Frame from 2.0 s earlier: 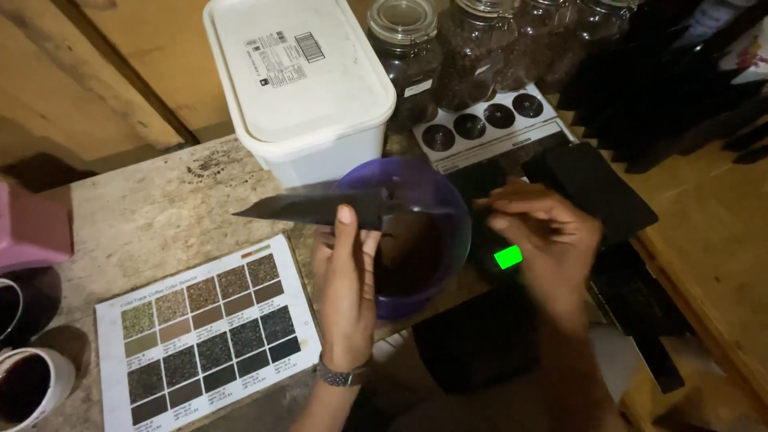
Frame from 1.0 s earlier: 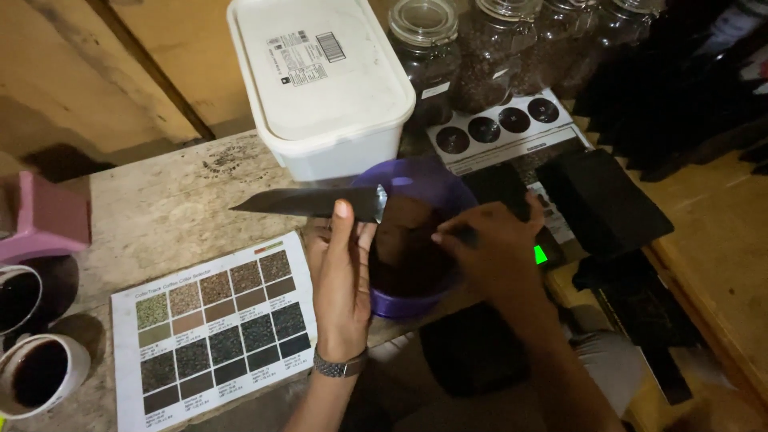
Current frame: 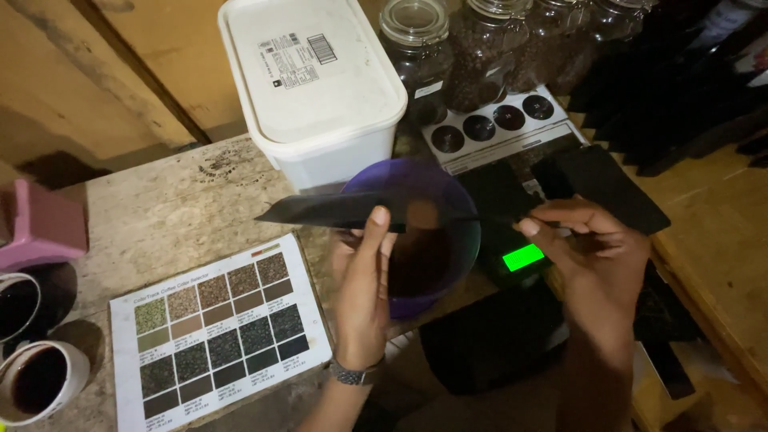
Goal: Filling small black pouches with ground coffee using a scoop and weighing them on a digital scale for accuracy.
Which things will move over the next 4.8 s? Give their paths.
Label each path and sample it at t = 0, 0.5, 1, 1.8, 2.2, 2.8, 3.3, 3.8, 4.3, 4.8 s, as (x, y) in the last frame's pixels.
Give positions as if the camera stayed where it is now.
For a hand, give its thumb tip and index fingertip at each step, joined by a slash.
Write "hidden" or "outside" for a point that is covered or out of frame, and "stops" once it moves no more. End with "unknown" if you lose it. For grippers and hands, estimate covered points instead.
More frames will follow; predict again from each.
black coffee pouch: (334, 211) (349, 214) (310, 208) (309, 206) (312, 208) (333, 213) (343, 215) (306, 213) (285, 215) (286, 215)
small black scoop: (456, 218) (437, 215) (456, 212) (425, 219) (443, 222) (443, 224) (423, 219) (427, 206) (417, 235) (423, 226)
left hand: (383, 214)/(377, 202) (389, 217)/(388, 230) (348, 206)/(324, 177) (347, 205)/(326, 185) (359, 206)/(338, 186) (381, 218)/(376, 204) (380, 220)/(377, 199) (323, 216)/(331, 186) (303, 216)/(319, 200) (312, 213)/(323, 200)
right hand: (520, 225)/(535, 216) (461, 228)/(471, 217) (504, 215)/(513, 209) (446, 227)/(454, 215) (491, 229)/(501, 219) (484, 237)/(495, 227) (433, 230)/(441, 218) (487, 221)/(490, 215) (429, 241)/(438, 229) (454, 232)/(462, 227)

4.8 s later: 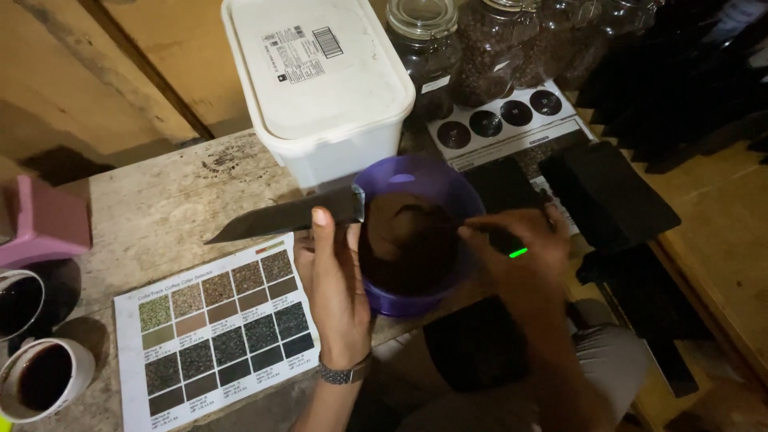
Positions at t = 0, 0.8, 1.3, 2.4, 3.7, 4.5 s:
black coffee pouch: (293, 215) (337, 219) (338, 213) (309, 212) (315, 212) (357, 216)
small black scoop: (432, 226) (462, 224) (451, 214) (443, 220) (457, 226) (444, 228)
left hand: (320, 213)/(331, 199) (372, 218)/(386, 202) (368, 219)/(379, 202) (341, 212)/(330, 193) (363, 208)/(337, 188) (379, 223)/(389, 201)
right hand: (463, 231)/(472, 227) (517, 237)/(535, 224) (495, 236)/(508, 219) (478, 229)/(482, 217) (501, 237)/(512, 225) (466, 248)/(471, 226)

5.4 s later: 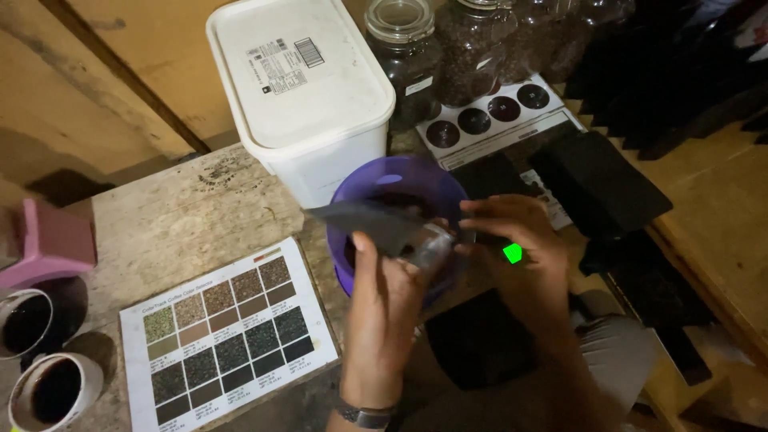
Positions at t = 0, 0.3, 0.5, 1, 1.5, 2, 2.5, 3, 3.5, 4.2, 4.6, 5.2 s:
black coffee pouch: (382, 226) (399, 233) (402, 219) (418, 201) (414, 207) (416, 204) (416, 199) (416, 213) (473, 191) (515, 176) stops
left hand: (358, 232)/(394, 228) (359, 220)/(463, 232) (337, 220)/(437, 219) (404, 245)/(383, 255) (394, 227)/(307, 185) (396, 236)/(354, 175) (395, 245)/(367, 177) (401, 248)/(298, 187) (402, 242)/(390, 196) (431, 248)/(417, 210) (431, 246)/(418, 209) (433, 246)/(418, 216)
right hand: (458, 243)/(466, 222) (466, 229)/(455, 227) (453, 206)/(455, 195) (464, 181)/(468, 176) (454, 189)/(458, 184) (452, 192)/(456, 182) (452, 188)/(457, 181) (455, 191)/(459, 184) (519, 168)/(529, 166) (561, 157)/(564, 152) (564, 156)/(571, 141) (607, 177)/(624, 161)

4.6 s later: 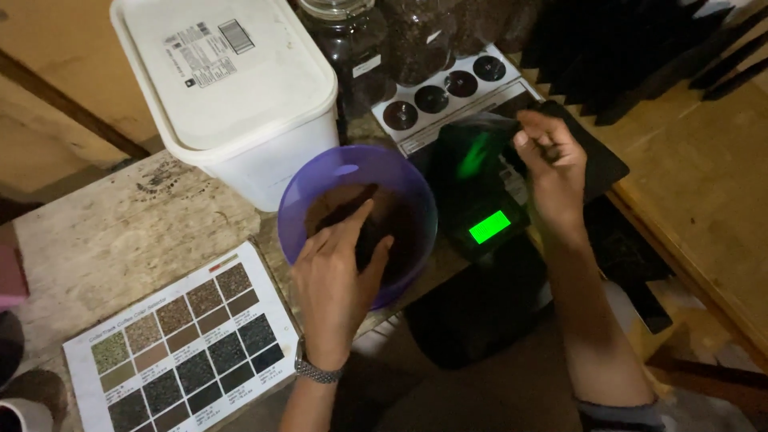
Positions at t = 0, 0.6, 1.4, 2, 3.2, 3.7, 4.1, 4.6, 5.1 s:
left hand: (388, 241)/(370, 203) (390, 241)/(371, 210) (393, 233)/(376, 204) (397, 232)/(380, 201) (404, 231)/(383, 200) (407, 234)/(383, 200) (412, 207)/(394, 178) (456, 139)/(453, 113) (480, 140)/(477, 135)
right hand: (519, 132)/(524, 114) (563, 150)/(579, 132) (539, 173)/(574, 136) (532, 183)/(565, 153) (538, 177)/(569, 148) (536, 184)/(573, 148) (540, 184)/(577, 149) (565, 141)/(580, 125) (517, 148)/(526, 127)

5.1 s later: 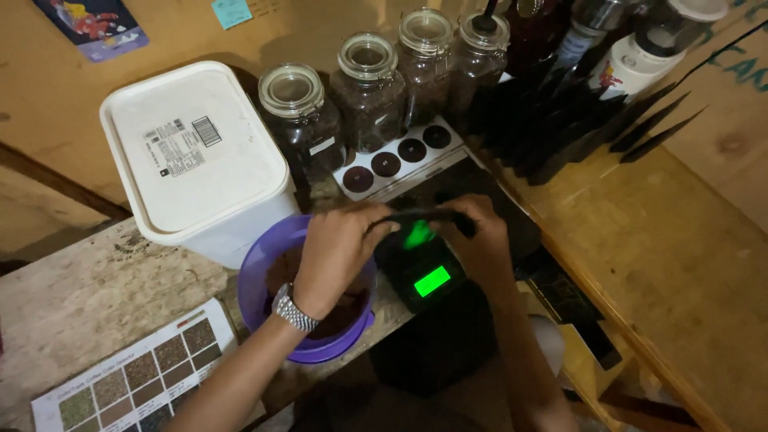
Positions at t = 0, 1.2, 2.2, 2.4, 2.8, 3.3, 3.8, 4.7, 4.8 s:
black coffee pouch: (416, 228) (434, 229) (449, 230) (445, 241) (481, 242) (585, 237) (635, 225) (623, 205) (623, 201)
left hand: (394, 228)/(393, 223) (425, 208)/(404, 235) (433, 234)/(419, 227) (443, 237)/(432, 232) (471, 234)/(456, 231) (570, 228)/(566, 219) (628, 212)/(628, 209) (617, 211)/(616, 204) (619, 206)/(617, 200)
right hand: (434, 226)/(439, 210) (443, 216)/(451, 222) (485, 219)/(487, 216) (468, 229)/(474, 222) (503, 234)/(510, 236) (618, 225)/(619, 229) (584, 257)/(658, 228) (574, 234)/(628, 197) (577, 230)/(627, 193)

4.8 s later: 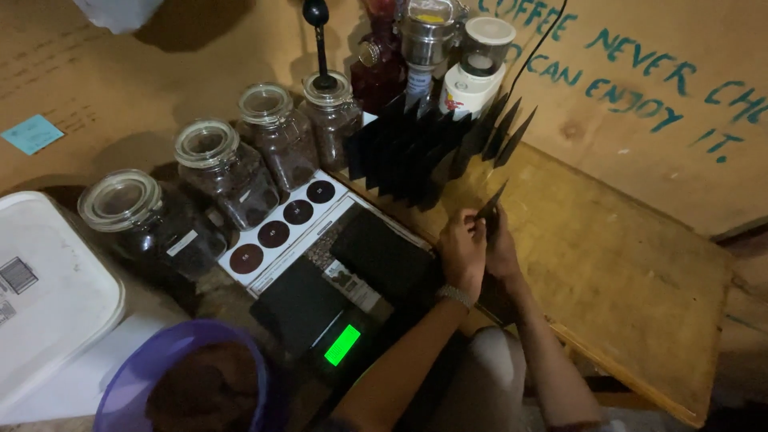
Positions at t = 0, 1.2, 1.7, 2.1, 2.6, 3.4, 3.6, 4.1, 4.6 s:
black coffee pouch: (491, 210) (497, 140) (497, 137) (497, 135) (490, 143) (475, 148) stops
flat black pouch: (384, 252) (384, 252) (384, 252) (384, 252) (384, 252) (384, 252) (384, 252) (385, 248) (370, 281)
left hand: (480, 220)/(478, 214) (502, 162)/(480, 146) (502, 169)/(481, 146) (517, 188)/(497, 169) (437, 232)/(424, 205) (353, 296)/(339, 265) (346, 305)/(330, 273) (339, 309)/(328, 281) (292, 314)/(297, 312)
right hand: (467, 245)/(494, 200) (482, 186)/(494, 153) (485, 187)/(501, 155) (477, 184)/(495, 152) (470, 188)/(487, 158) (426, 239)/(449, 207) (383, 291)/(406, 242) (382, 296)/(413, 245) (351, 377)/(411, 288)

